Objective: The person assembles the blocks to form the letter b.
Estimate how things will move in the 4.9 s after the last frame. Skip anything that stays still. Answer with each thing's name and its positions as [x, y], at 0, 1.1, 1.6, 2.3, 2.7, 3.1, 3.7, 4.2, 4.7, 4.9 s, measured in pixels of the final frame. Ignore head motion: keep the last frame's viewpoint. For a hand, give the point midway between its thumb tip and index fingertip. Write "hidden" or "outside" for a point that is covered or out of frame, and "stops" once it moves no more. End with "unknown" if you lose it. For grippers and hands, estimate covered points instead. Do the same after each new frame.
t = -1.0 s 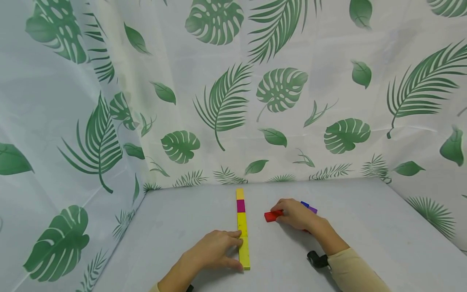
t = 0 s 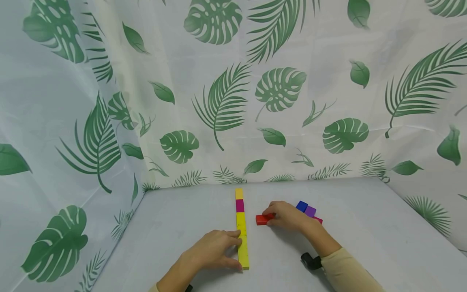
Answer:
red block: [264, 219] [258, 222] [256, 221] [255, 218] stops
right hand: [271, 220] [265, 223] [264, 222] [262, 218] stops

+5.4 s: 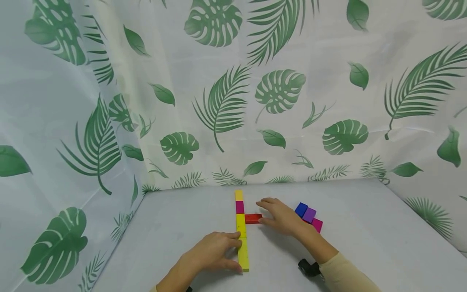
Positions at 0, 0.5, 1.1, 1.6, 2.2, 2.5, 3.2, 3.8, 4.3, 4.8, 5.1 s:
red block: [301, 222] [301, 222] [301, 222] [301, 222] [301, 222] [299, 225] [298, 224] [294, 224] [287, 222] [283, 221] [280, 220]
right hand: [265, 212] [276, 209] [285, 207] [291, 208] [296, 215] [298, 218] [301, 221] [298, 222] [290, 221] [286, 219] [284, 218]

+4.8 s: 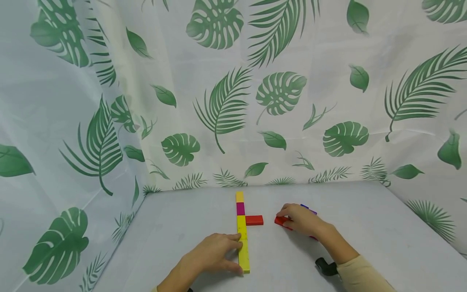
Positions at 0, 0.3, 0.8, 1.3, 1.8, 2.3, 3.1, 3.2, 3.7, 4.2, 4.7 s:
red block: [283, 222] [280, 221] [278, 221] [277, 221] [274, 221] stops

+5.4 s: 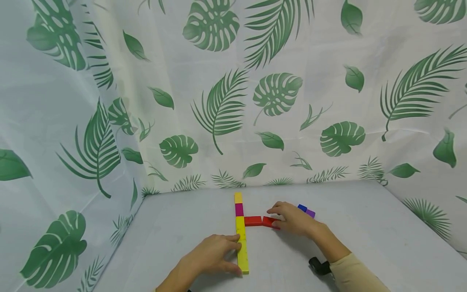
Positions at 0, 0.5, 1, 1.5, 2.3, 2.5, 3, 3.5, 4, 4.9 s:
blue block: [302, 208] [302, 208] [302, 208] [302, 208] [302, 208] [300, 211] [295, 214] [293, 216] [294, 221] [292, 231]
right hand: [277, 219] [286, 208] [292, 205] [295, 205] [300, 210] [302, 211] [298, 215] [297, 216] [299, 222] [298, 231]

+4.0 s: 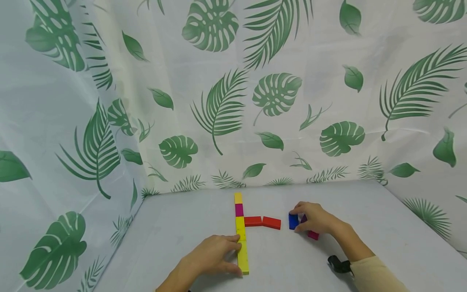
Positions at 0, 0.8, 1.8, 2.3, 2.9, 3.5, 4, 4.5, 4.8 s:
blue block: [293, 221] [291, 231] [289, 233] [289, 234] [289, 235] stops
right hand: [298, 222] [298, 231] [294, 232] [294, 233] [294, 234] [294, 236] stops

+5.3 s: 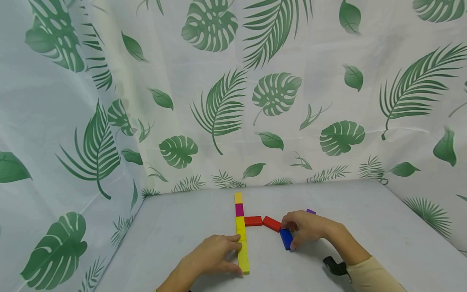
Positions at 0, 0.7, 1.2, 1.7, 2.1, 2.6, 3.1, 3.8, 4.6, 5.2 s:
right hand: [293, 238] [292, 240] [290, 240] [290, 240] [290, 240] [291, 236] [296, 221] [309, 211] [311, 215] [311, 218]

